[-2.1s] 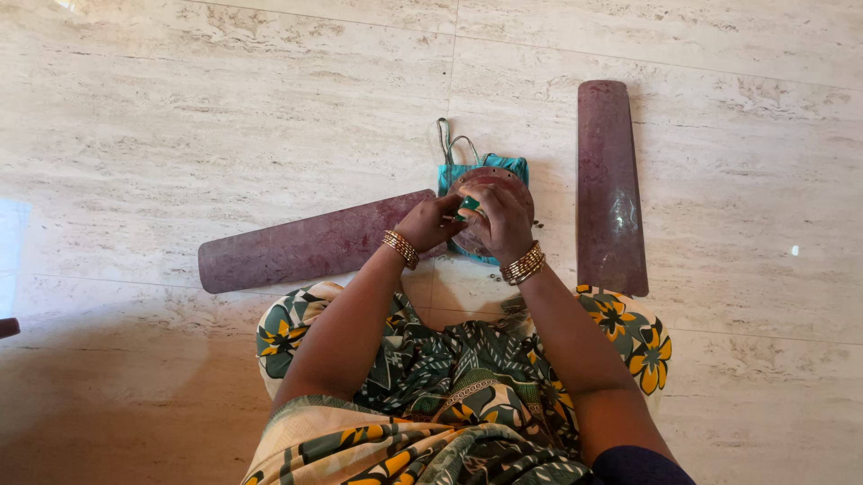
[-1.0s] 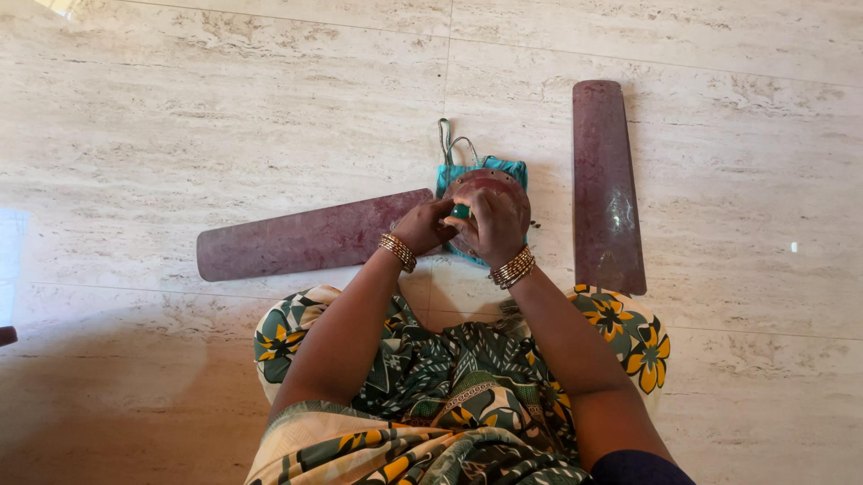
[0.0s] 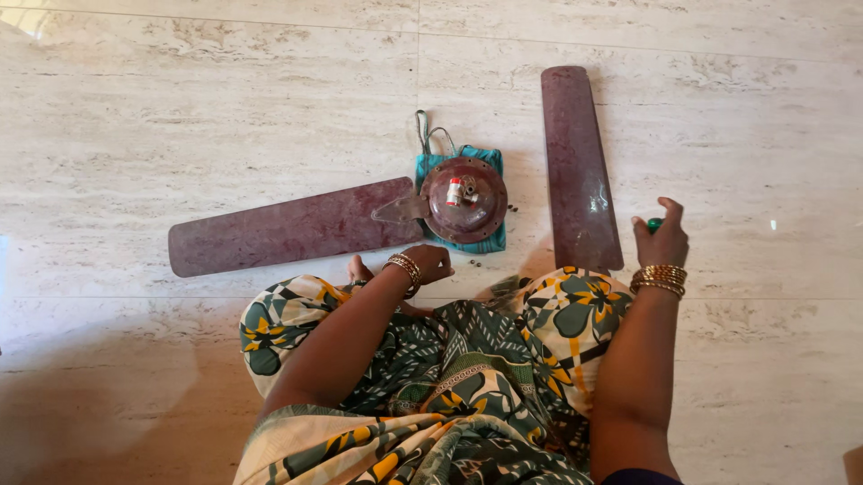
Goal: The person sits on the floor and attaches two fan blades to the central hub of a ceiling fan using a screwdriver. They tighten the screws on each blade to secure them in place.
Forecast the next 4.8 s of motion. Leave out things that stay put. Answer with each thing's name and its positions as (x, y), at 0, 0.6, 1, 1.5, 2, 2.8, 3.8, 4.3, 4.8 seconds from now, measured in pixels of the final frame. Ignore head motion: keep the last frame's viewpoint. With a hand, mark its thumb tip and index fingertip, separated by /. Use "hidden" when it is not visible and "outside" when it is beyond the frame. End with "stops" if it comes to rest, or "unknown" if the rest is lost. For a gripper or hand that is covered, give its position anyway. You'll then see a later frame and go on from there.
green-handled screwdriver: (654, 225) hidden hidden hidden (595, 206) (483, 166) (481, 153) (478, 157) (477, 160)
maroon fan blade: (578, 168) (579, 174) (579, 165) (567, 166) (566, 130) (463, 70) (462, 56) stops
left hand: (451, 273)/(443, 267) (458, 287)/(450, 276) (450, 277)/(447, 266) (441, 267)/(431, 262) (398, 225)/(395, 214) (401, 222)/(398, 208) (407, 232)/(392, 204) (409, 228)/(394, 203) (409, 223)/(402, 201)
right hand: (634, 220)/(663, 203) (573, 249)/(622, 222) (572, 235)/(611, 216) (565, 231)/(592, 226) (580, 196)/(590, 189) (487, 141)/(491, 129) (478, 140)/(487, 134) stops

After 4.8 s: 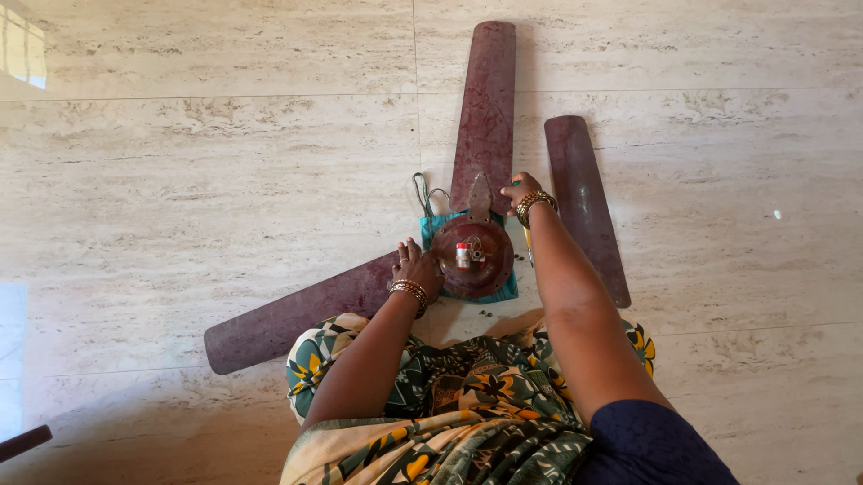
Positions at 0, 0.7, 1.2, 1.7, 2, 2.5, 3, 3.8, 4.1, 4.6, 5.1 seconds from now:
green-handled screwdriver: (526, 232) (541, 201) (556, 255) (571, 308) (564, 310) (562, 324) (536, 335) stops
small metal screws: (485, 313) (485, 313) (485, 313) (485, 313) (491, 308) (500, 299) (510, 290) hidden hidden hidden hidden
left hand: (441, 276)/(432, 254) (443, 271)/(435, 255) (469, 286)/(462, 279) (509, 382)/(512, 363) (507, 376)/(507, 367) (507, 371)/(505, 359) (485, 336)/(476, 331) (411, 216)/(421, 216) (438, 239)/(436, 224) (451, 245)/(459, 216) (459, 245)/(471, 224)
right hand: (502, 189)/(510, 182) (529, 199)/(536, 185) (530, 304)/(532, 295) (518, 313)/(515, 301) (513, 310)/(507, 302) (485, 307)/(484, 304) (507, 295)/(509, 293) (511, 200)/(524, 224) (492, 195)/(504, 204) (496, 189)/(507, 188) (499, 189)/(511, 187)

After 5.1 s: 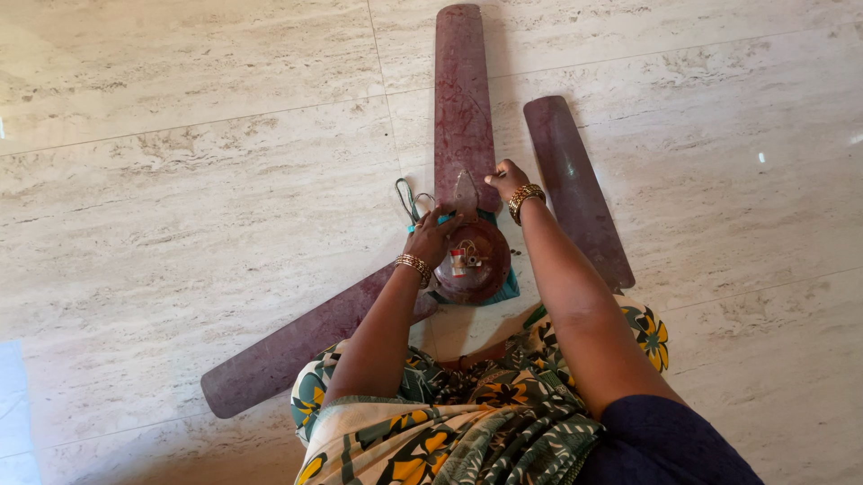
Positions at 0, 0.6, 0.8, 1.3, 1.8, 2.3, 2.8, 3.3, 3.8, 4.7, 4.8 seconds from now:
right hand: (485, 179)/(497, 175) (491, 182)/(502, 178) (490, 181)/(502, 178) (490, 178)/(500, 176) (491, 178)/(502, 177) (492, 177)/(502, 174) (489, 179)/(502, 173) (521, 193)/(516, 188) (502, 195)/(495, 195) (485, 220)/(484, 213) (484, 218)/(484, 212)

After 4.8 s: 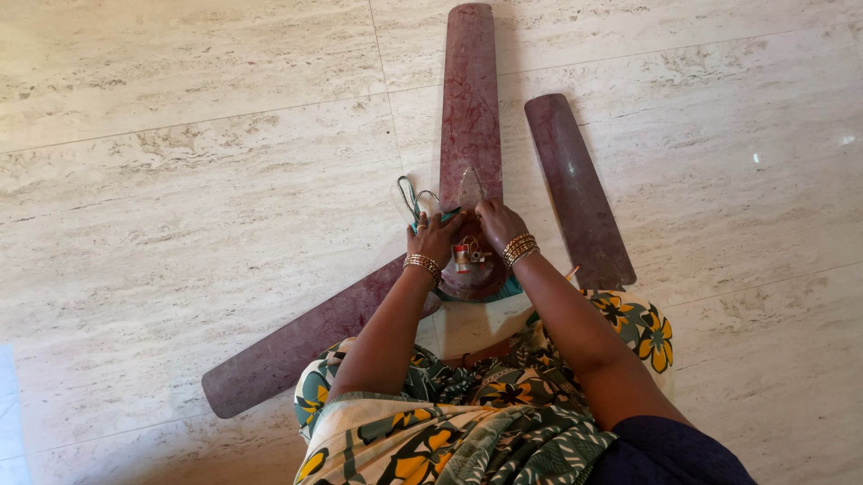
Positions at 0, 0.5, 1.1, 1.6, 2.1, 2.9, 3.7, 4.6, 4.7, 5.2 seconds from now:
right hand: (482, 216)/(482, 210) (471, 216)/(483, 212) (474, 216)/(485, 213) (472, 215)/(485, 208) (476, 216)/(483, 208) (491, 202)/(494, 202) (509, 202)/(503, 202) (476, 207)/(470, 207) stops

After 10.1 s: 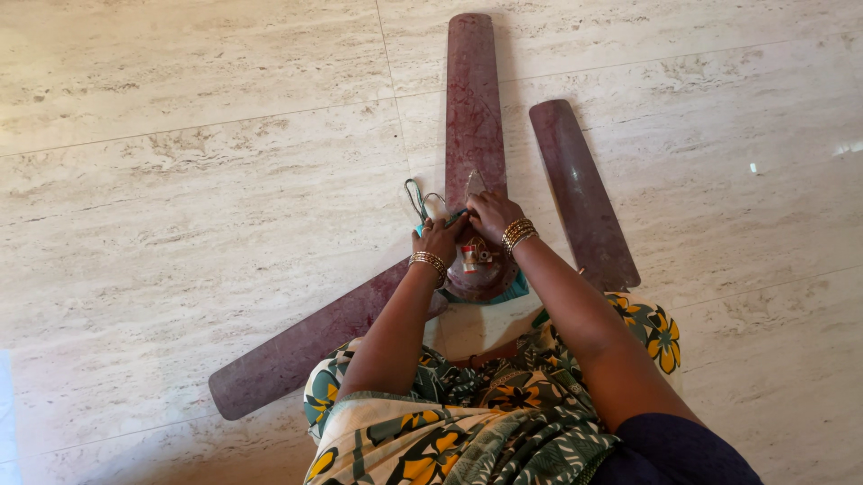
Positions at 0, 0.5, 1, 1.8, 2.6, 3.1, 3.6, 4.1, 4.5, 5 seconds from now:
green-handled screwdriver: (541, 318) (541, 318) (541, 318) (541, 318) (551, 305) (577, 238) (525, 213) (519, 189) (520, 183) (521, 182)
left hand: (449, 240)/(466, 214) (447, 241)/(466, 214) (452, 227)/(461, 197) (455, 236)/(462, 203) (459, 196)/(467, 188) (471, 205)/(480, 191) (484, 215)/(484, 204) (467, 215)/(474, 200) stops
right hand: (471, 220)/(474, 212) (498, 204)/(498, 200) (546, 304)/(552, 282) (541, 285)/(549, 277) (532, 305)/(539, 289) (559, 247)/(569, 229) (517, 223)/(510, 185) (499, 201)/(506, 170) stops

